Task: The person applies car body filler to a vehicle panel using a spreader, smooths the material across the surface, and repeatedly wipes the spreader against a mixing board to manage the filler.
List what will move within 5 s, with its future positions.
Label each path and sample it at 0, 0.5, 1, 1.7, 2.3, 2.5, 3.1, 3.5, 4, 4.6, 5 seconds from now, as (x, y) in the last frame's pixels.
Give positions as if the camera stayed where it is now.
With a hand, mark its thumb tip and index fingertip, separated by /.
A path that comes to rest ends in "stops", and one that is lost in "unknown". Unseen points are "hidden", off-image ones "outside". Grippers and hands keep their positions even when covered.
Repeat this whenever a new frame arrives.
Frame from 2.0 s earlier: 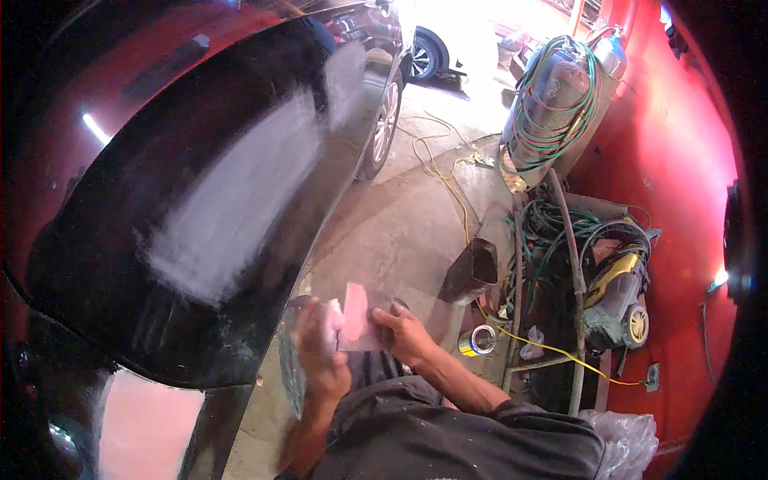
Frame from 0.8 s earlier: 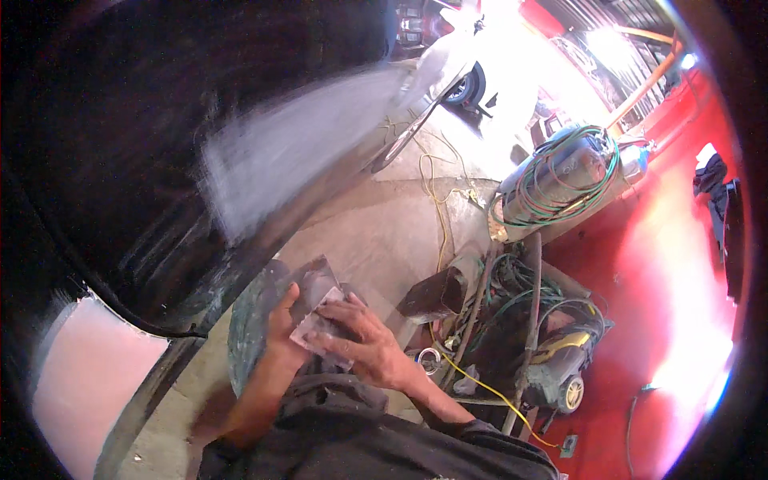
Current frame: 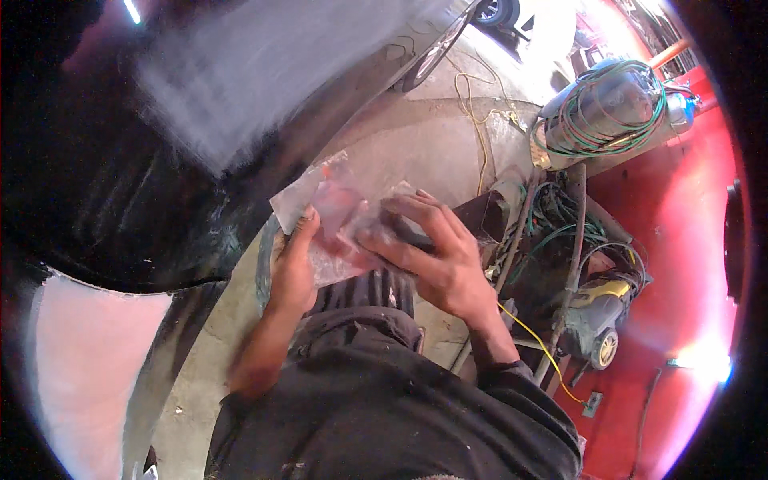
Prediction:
larger metal mixing plate: (329, 218) (322, 211) (329, 207) (317, 199) (377, 248) (363, 245) (335, 226) (341, 224) (342, 238) (371, 237) (343, 211)
small metal filler spreader: (384, 230) (371, 246) (437, 210) (379, 250) (387, 242) (387, 235) (379, 252) (394, 233) (402, 224) (394, 228) (362, 242)
left hand: (305, 210)/(323, 193) (296, 202)/(328, 189) (273, 199)/(306, 178) (280, 202)/(296, 184) (381, 284)/(381, 220) (371, 270)/(369, 223) (308, 214)/(344, 209) (321, 209)/(332, 200) (310, 209)/(346, 203) (370, 258)/(380, 215) (312, 207)/(349, 207)
right hand: (395, 270)/(365, 243) (388, 287)/(356, 261) (436, 240)/(431, 204) (391, 274)/(368, 248) (398, 233)/(385, 229) (402, 223)/(388, 217) (388, 287)/(362, 259) (412, 262)/(383, 234) (412, 261)/(386, 232) (408, 219)/(393, 212) (383, 272)/(357, 242)

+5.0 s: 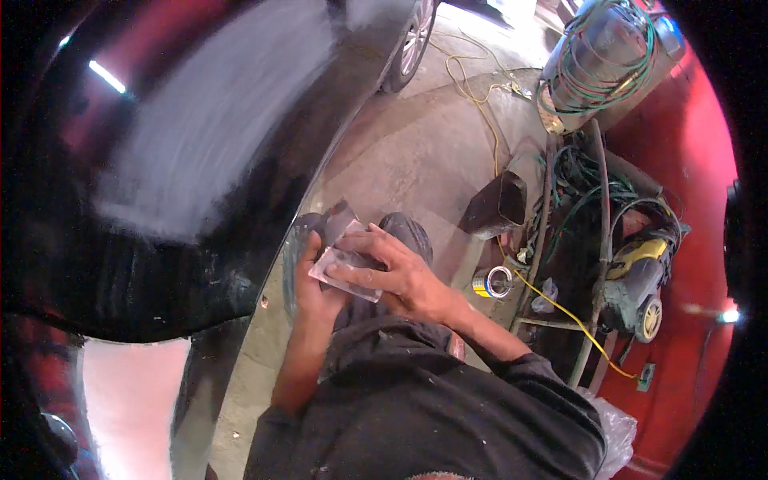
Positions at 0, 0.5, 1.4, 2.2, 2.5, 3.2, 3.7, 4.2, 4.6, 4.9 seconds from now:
larger metal mixing plate: (340, 232) (328, 236) (313, 240) (335, 234) (343, 247) (336, 237) (335, 228) (350, 267) (347, 272) (349, 274)
small metal filler spreader: (349, 263) (396, 237) (409, 230) (354, 253) (395, 237) (362, 250) (397, 251) (375, 29) (350, 15) (341, 20)
left hand: (309, 234)/(345, 226) (305, 227)/(318, 211) (270, 239)/(299, 216) (309, 232)/(333, 222) (317, 232)/(342, 223) (323, 215)/(341, 208) (325, 218)/(331, 215) (334, 256)/(340, 255) (334, 262)/(339, 262) (333, 266)/(340, 265)
right hand: (379, 287)/(340, 265) (417, 258)/(382, 234) (425, 238)/(407, 217) (381, 269)/(351, 249) (414, 261)/(377, 241) (384, 286)/(343, 266) (411, 263)/(394, 235) (369, 43)/(365, 26) (350, 29)/outside (339, 33)/(341, 0)

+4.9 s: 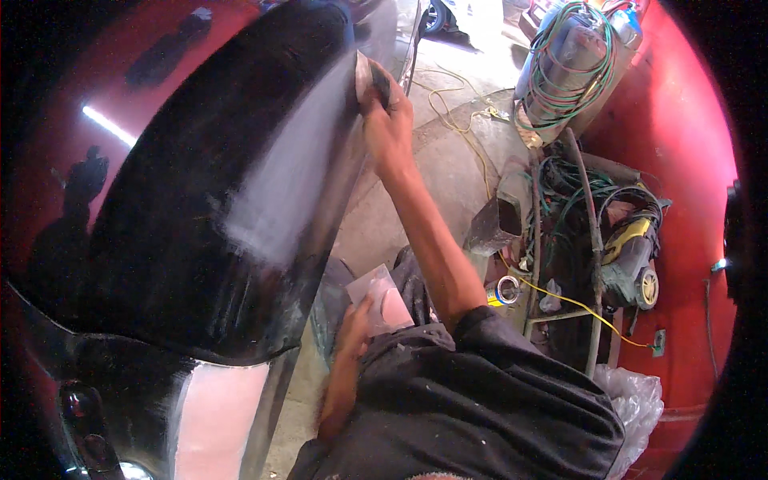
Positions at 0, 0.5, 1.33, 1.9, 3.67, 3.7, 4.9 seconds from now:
larger metal mixing plate: (379, 301) (386, 294) (369, 307) (371, 307) (378, 302) (377, 303) (370, 262)
small metal filler spreader: (370, 82) (313, 182) (370, 90) (365, 84) (316, 243) (310, 250) (399, 241)
left hand: (366, 296)/(369, 295) (370, 291)/(374, 291) (357, 299)/(359, 300) (360, 300)/(362, 301) (365, 299)/(367, 301) (364, 299)/(365, 300) (345, 255)/(355, 246)
right hand: (368, 93)/(369, 64) (323, 208)/(312, 150) (372, 104)/(374, 74) (363, 100)/(366, 67) (321, 260)/(311, 218) (320, 264)/(307, 224) (413, 246)/(398, 225)

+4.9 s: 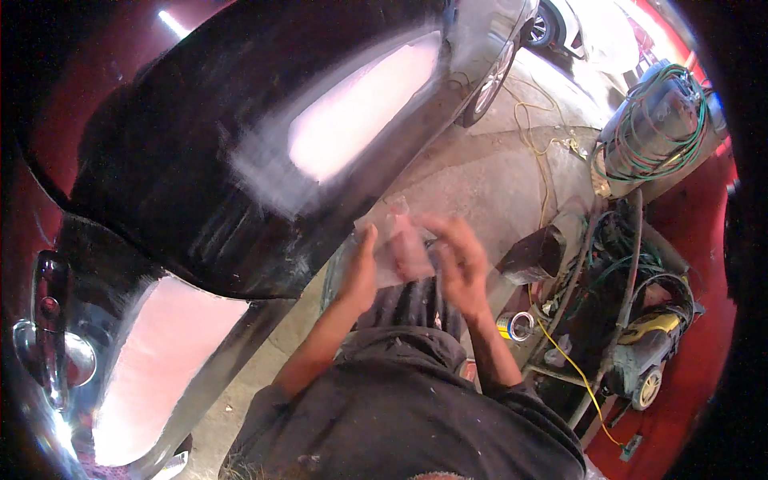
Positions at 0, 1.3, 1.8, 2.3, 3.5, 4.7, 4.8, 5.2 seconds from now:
larger metal mixing plate: (394, 245) (392, 231) (400, 279) (400, 285) (392, 290) (398, 288) (396, 287) (388, 293)
small metal filler spreader: (426, 234) (451, 254) (473, 64) (455, 44) (452, 110) (271, 211) (271, 226) (446, 104)
left hand: (372, 228)/(386, 224) (387, 217)/(395, 218) (390, 263)/(394, 264) (389, 274)/(395, 279) (382, 277)/(389, 275) (383, 283)/(391, 283) (381, 283)/(388, 282) (381, 281)/(386, 280)
right hand: (439, 244)/(432, 217) (467, 262)/(456, 236) (475, 66)/(469, 47) (453, 52)/(454, 28) (445, 125)/(453, 93) (274, 237)/(252, 186) (280, 252)/(257, 205) (446, 124)/(454, 91)

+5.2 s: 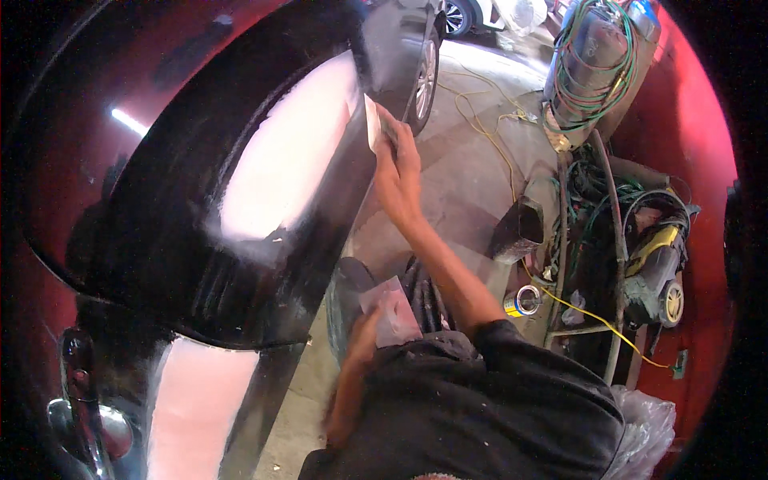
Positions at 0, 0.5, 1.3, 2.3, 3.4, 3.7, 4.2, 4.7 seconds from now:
larger metal mixing plate: (389, 312) (387, 315) hidden (390, 317) (391, 260) (384, 267) (377, 266) (377, 243)
small metal filler spreader: (377, 124) (366, 91) (279, 279) (352, 135) (404, 257) (423, 233) (409, 260) (414, 248)
right hand: (382, 142)/(380, 109) (370, 105)/(368, 78) (281, 301)/(261, 267) (359, 158)/(353, 126) (412, 248)/(402, 246) (432, 228)/(421, 223) (439, 278)/(398, 267) (432, 267)/(397, 249)

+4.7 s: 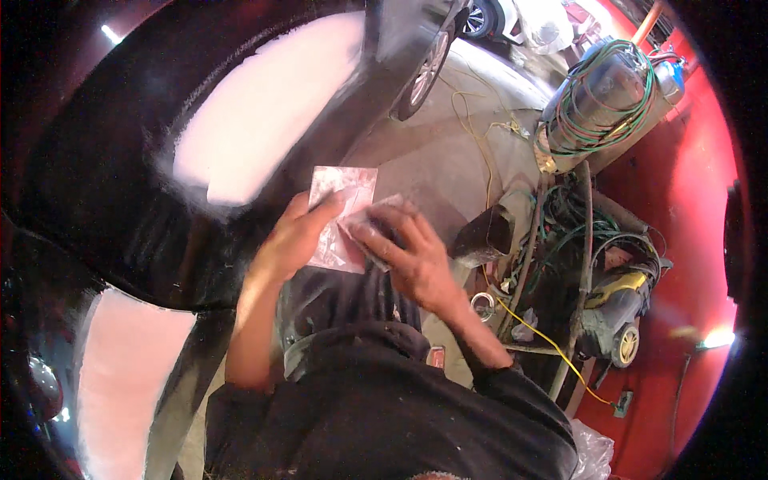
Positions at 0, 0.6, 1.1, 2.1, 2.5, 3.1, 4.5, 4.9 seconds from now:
larger metal mixing plate: (340, 217) (337, 263) (329, 281) (330, 284) (329, 290) (325, 290) (313, 265) (305, 253)
small metal filler spreader: (378, 230) (403, 104) (371, 45) (205, 236) (361, 115) (365, 34) (329, 188) (364, 238)
left hand: (337, 193)/(346, 196) (324, 247)/(326, 243) (317, 269)/(315, 273) (318, 279)/(321, 278) (320, 280)/(320, 278) (316, 280)/(316, 277) (289, 257)/(306, 249) (279, 244)/(304, 232)
right hand: (394, 255)/(360, 229) (408, 115)/(409, 82) (370, 56)/(374, 27) (223, 265)/(192, 212) (358, 143)/(366, 101) (367, 52)/(367, 20) (341, 221)/(332, 178) (389, 257)/(355, 232)

